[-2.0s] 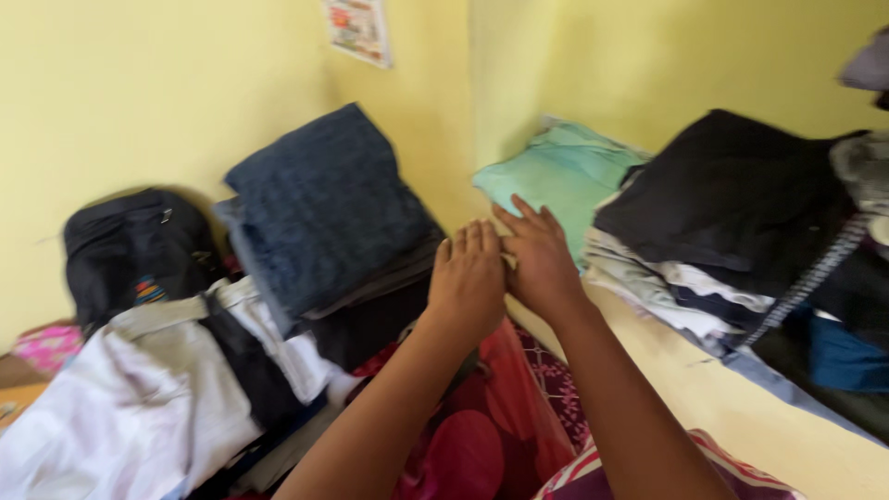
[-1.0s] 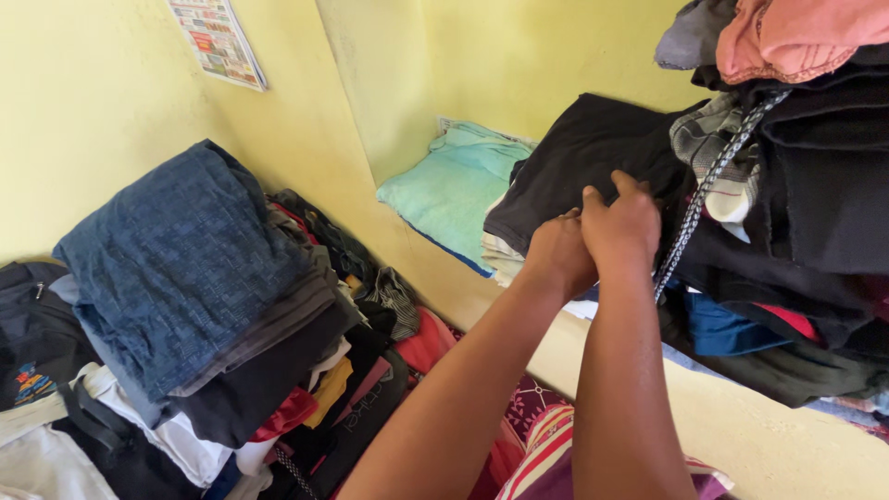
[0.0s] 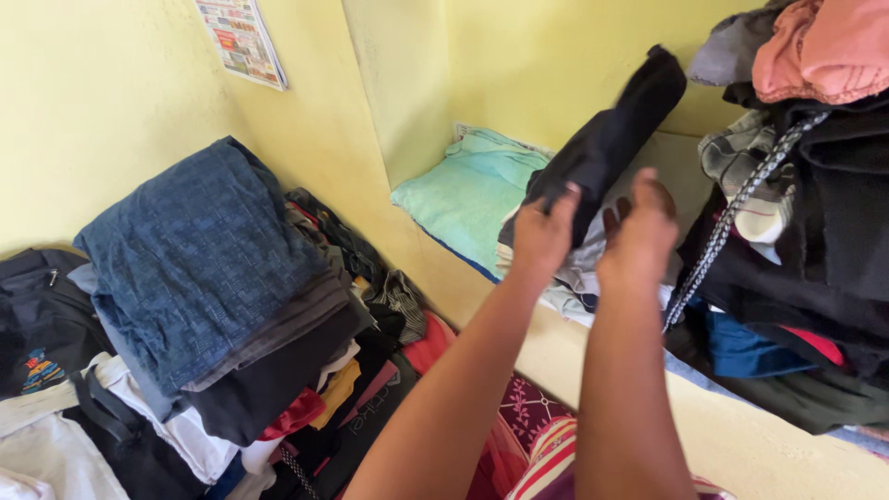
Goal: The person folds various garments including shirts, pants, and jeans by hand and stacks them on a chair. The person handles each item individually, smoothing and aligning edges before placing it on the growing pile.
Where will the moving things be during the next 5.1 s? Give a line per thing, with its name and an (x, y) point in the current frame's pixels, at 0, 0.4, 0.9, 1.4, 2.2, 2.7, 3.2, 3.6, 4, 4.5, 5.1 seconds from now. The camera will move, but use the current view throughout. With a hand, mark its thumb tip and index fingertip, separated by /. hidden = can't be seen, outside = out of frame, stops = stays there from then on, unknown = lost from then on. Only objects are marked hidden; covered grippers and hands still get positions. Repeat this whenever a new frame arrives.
black folded garment: (601, 150) (578, 208) (462, 238) (282, 326) (38, 454) (101, 457) (147, 431) (136, 430) (103, 439) stops
left hand: (575, 188)/(570, 205) (596, 298)/(597, 232) (289, 265)/(365, 254) (132, 388)/(156, 309) outside (60, 424)/(16, 400) unknown
right hand: (648, 175)/(637, 181) (605, 179)/(601, 175) (494, 258)/(481, 195) (351, 282)/(342, 220) (101, 388)/(87, 322) (98, 414)/(80, 386) (158, 392)/(152, 359) (164, 391)/(152, 362) (188, 434)/(162, 407) (163, 403)/(131, 364) (481, 297)/(470, 241)

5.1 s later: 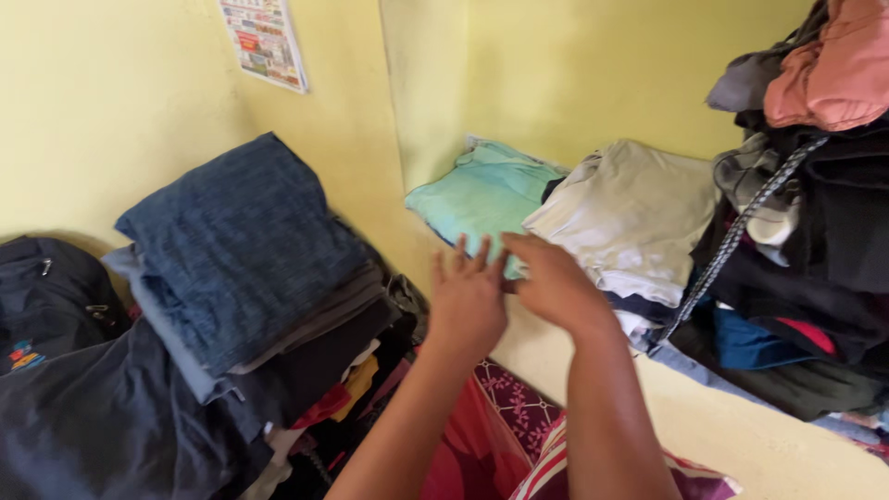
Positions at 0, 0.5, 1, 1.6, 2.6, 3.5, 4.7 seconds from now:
off-white folded garment: (632, 215) (624, 205) (619, 181) (607, 238) (335, 314) (129, 426) (115, 436)
left hand: (505, 290)/(502, 247) (610, 278)/(620, 249) (572, 209)/(576, 213) (593, 328)/(585, 319) (252, 311)/(242, 301) (47, 391)/outside (32, 393)/(9, 386)
right hand: (514, 285)/(506, 234) (636, 273)/(638, 230) (659, 219)/(644, 223) (633, 240)/(645, 214) (386, 266)/(385, 239) (122, 343)/(96, 317) (133, 354)/(151, 334)

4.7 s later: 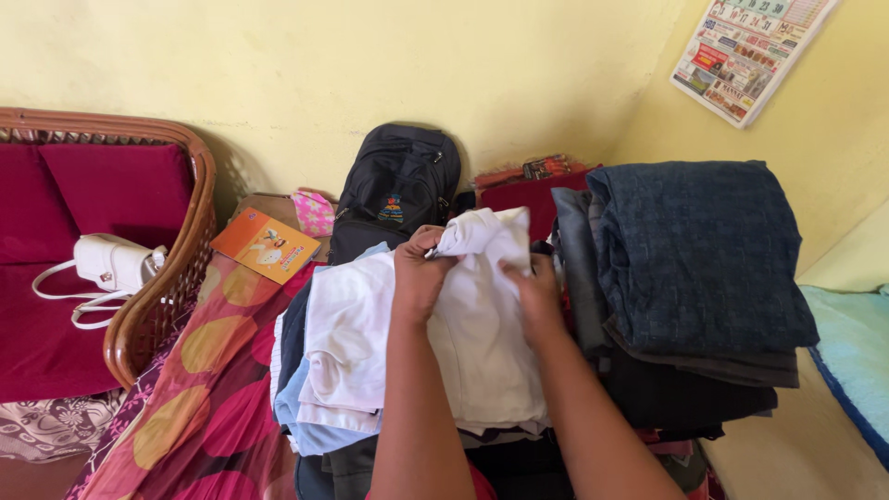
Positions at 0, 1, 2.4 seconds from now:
off-white folded garment: (481, 322) (494, 325) (537, 335)
left hand: (465, 255)/(461, 241) (488, 271)/(481, 249) (649, 403)/(648, 378)
right hand: (506, 265)/(515, 257) (495, 274)/(495, 248) (663, 443)/(648, 405)

